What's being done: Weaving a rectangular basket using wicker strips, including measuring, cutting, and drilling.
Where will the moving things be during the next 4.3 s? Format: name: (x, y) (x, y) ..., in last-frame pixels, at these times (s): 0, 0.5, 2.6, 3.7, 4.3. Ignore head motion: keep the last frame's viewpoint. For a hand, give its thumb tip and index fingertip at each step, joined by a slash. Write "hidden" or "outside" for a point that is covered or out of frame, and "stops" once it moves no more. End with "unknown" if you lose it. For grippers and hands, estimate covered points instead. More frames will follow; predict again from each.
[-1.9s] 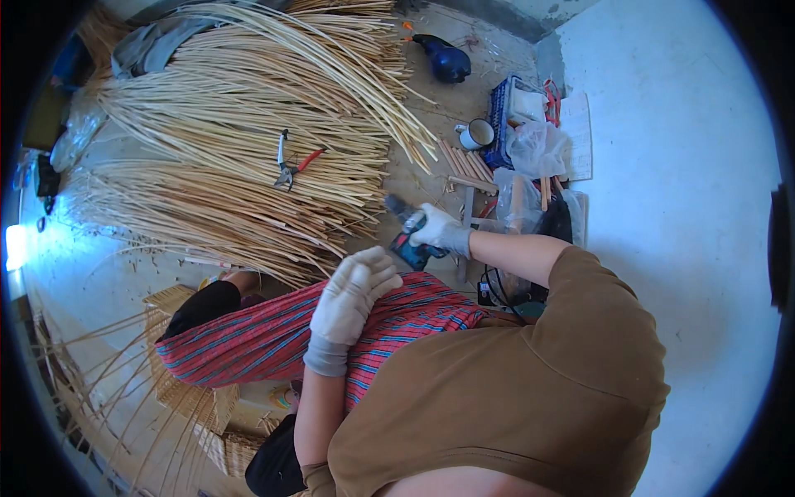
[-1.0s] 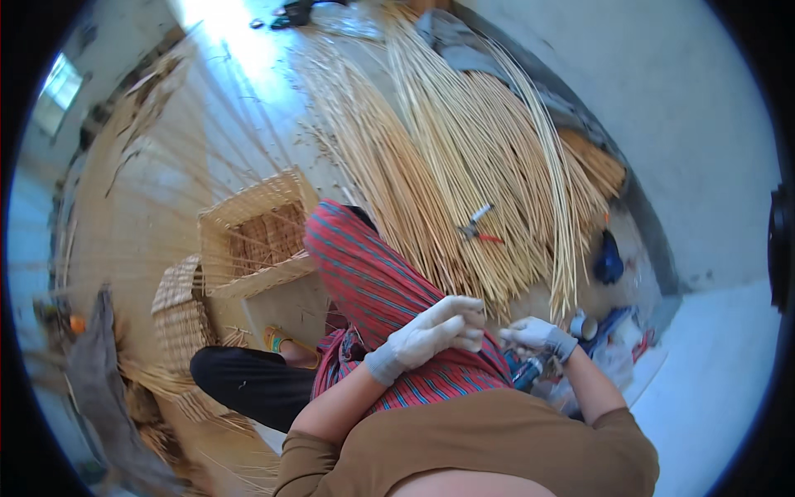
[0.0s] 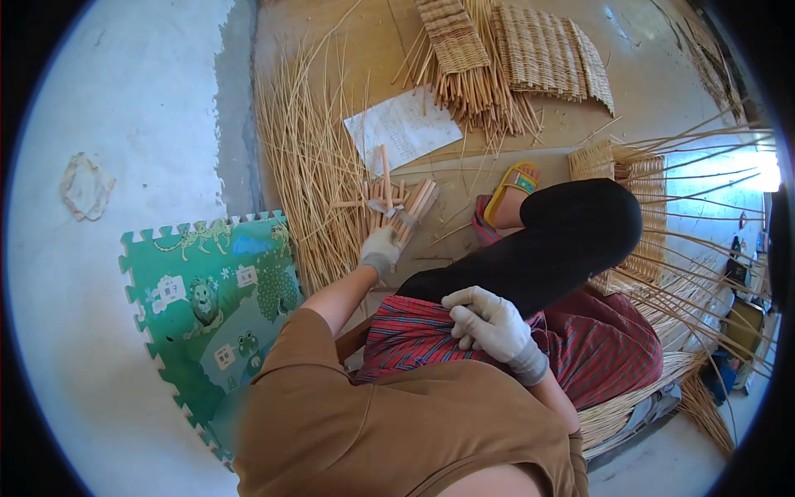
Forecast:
left hand: (398, 242)/(394, 232) (299, 233)/(299, 230) (306, 237)/(298, 230) (329, 233)/(327, 238) (316, 232)/(319, 237)
right hand: (458, 309)/(448, 304) (463, 301)/(455, 297) (465, 294)/(456, 293) (466, 294)/(456, 294) unknown

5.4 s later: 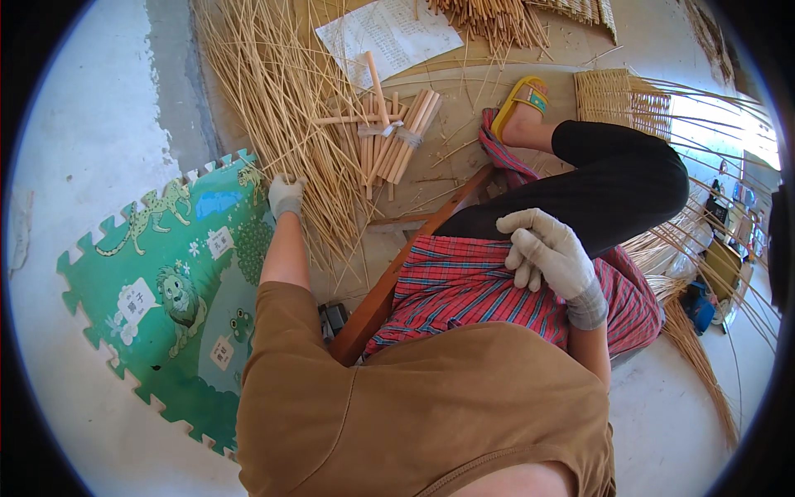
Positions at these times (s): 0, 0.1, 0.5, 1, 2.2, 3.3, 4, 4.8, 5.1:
bunch of long wicker strips: hidden hidden hidden hidden (261, 197) (215, 233) (213, 44) (500, 72) (505, 70)
left hand: (300, 179)/(289, 180) (301, 177)/(292, 181) (295, 190)/(291, 190) (308, 224)/(310, 225) (273, 212)/(275, 207) (243, 250)/(245, 247) (244, 63)/(231, 48) (511, 114)/(508, 89) (512, 112)/(507, 88)
right hand: (521, 231)/(505, 228) (522, 231)/(506, 227) (521, 231)/(505, 228) (524, 230)/(507, 227) (468, 235)/(458, 229) (496, 243)/(477, 234) (523, 236)/(504, 226) (518, 170)/(524, 153) (526, 169)/(531, 155)

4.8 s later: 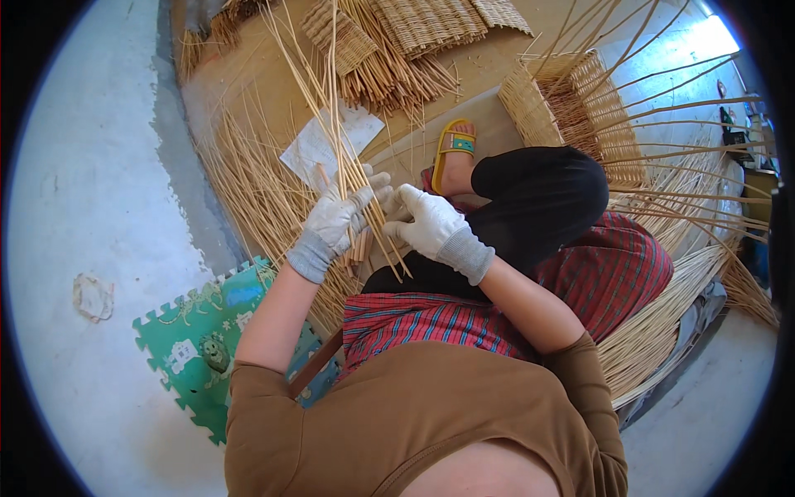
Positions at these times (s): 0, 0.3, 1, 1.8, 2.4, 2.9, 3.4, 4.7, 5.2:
bunch of long wicker strips: (348, 162) (340, 162) (335, 173) (341, 161) (373, 171) (338, 186) (340, 184) (311, 212) (285, 225)
left hand: (366, 188)/(368, 167) (360, 188)/(362, 168) (355, 199)/(362, 173) (373, 213)/(370, 173) (395, 232)/(394, 204) (350, 231)/(354, 213) (354, 241)/(357, 231) (304, 216)/(314, 203) (285, 228)/(302, 213)
right hand: (388, 227)/(397, 211) (393, 224)/(397, 211) (381, 249)/(393, 237) (387, 240)/(398, 236) (368, 210)/(377, 196) (350, 217)/(354, 208) (357, 207)/(360, 204) (342, 254)/(346, 253) (336, 278)/(349, 270)

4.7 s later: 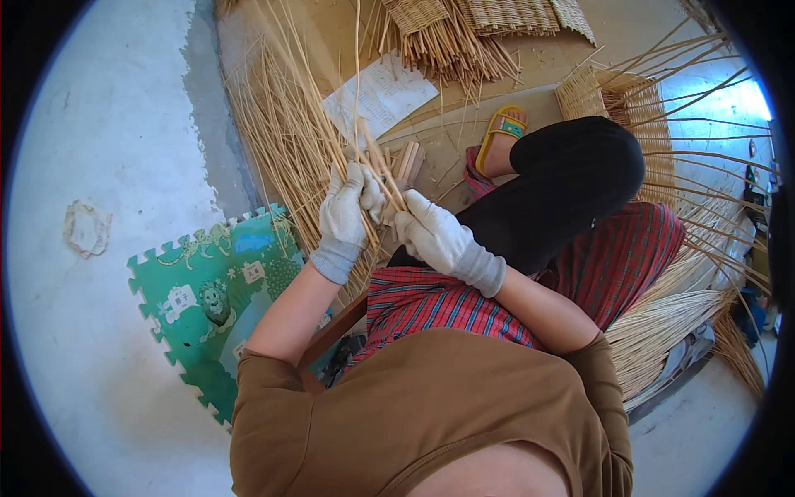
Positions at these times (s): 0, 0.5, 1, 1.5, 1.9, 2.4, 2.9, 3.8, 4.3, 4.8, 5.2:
bunch of long wicker strips: (366, 162) (329, 171) (494, 162) (533, 184) (526, 180) (533, 191) (517, 192) (669, 404) outside (423, 437) (390, 442)
single wicker strip: hidden hidden hidden hidden hidden (305, 250) (270, 209) hidden hidden hidden hidden
left hand: (355, 165)/(368, 154) (330, 174)/(349, 162) (283, 242)/(285, 242) (316, 272)/(305, 263) (338, 279)/(337, 271) (311, 245)/(312, 239) (279, 211)/(280, 207) (591, 376)/(585, 386) (573, 359)/(572, 360) stops
right hand: (395, 213)/(397, 213) (379, 238)/(391, 232) (499, 190)/(494, 214) (537, 221)/(524, 243) (533, 220)/(520, 241) (534, 227)/(519, 243) (520, 235)/(505, 248) (650, 436)/(675, 403) outside (440, 434)/(438, 432) (431, 423)/(429, 420)

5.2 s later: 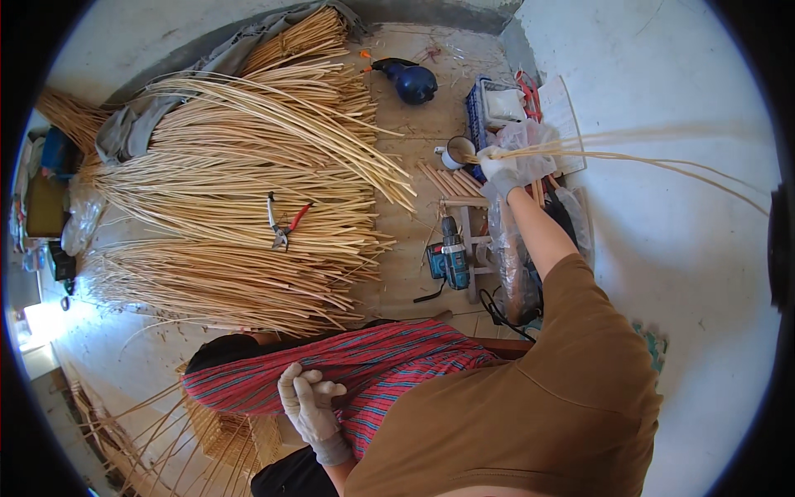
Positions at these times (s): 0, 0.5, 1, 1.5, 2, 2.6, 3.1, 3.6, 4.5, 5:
unfinished rectangular wicker basket: (236, 435) (236, 435) (236, 435) (236, 435) (236, 435) (245, 439) (243, 430) (245, 417) (245, 412) (249, 442)
bunch of long wicker strips: (547, 152) (548, 131) (510, 78) (284, 400) (289, 341) (286, 334) (286, 334) (291, 329) (278, 350) (269, 353)
left hand: (297, 379)/(297, 365) (297, 381)/(298, 368) (308, 373)/(312, 354) (265, 429)/(255, 410) (285, 396)/(285, 386) (286, 380)/(281, 366) (285, 377)/(280, 366) (291, 373)/(285, 365) (291, 397)/(283, 391) (285, 410)/(273, 394)
right hand: (485, 150)/(486, 153) (489, 150)/(490, 156) (476, 90)/(475, 87) (281, 420)/(269, 434) (225, 397)/(225, 384) (278, 388)/(279, 372) (281, 382)/(280, 371) (287, 382)/(293, 371) (284, 396)/(290, 393) (289, 412)/(291, 393)

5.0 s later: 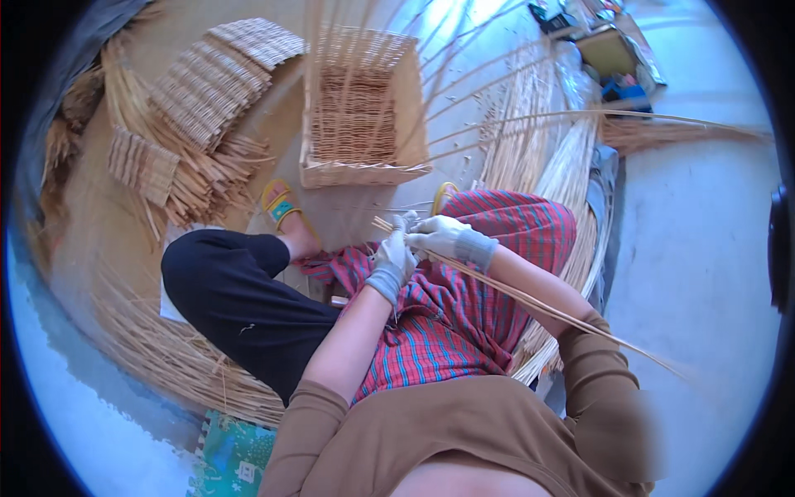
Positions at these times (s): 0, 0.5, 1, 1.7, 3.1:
unfinished rectangular wicker basket: (361, 109) (361, 109) (412, 156) (412, 154) (377, 113)
bunch of long wicker strips: (491, 283) (499, 270) (507, 302) (511, 302) (460, 249)
left hand: (395, 215)/(415, 214) (410, 219)/(416, 220) (432, 244)/(442, 250) (436, 249)/(445, 256) (370, 199)/(384, 197)
right hand: (409, 236)/(415, 244) (451, 136)/(448, 139) (450, 251)/(457, 256) (452, 262)/(451, 270) (421, 183)/(417, 182)

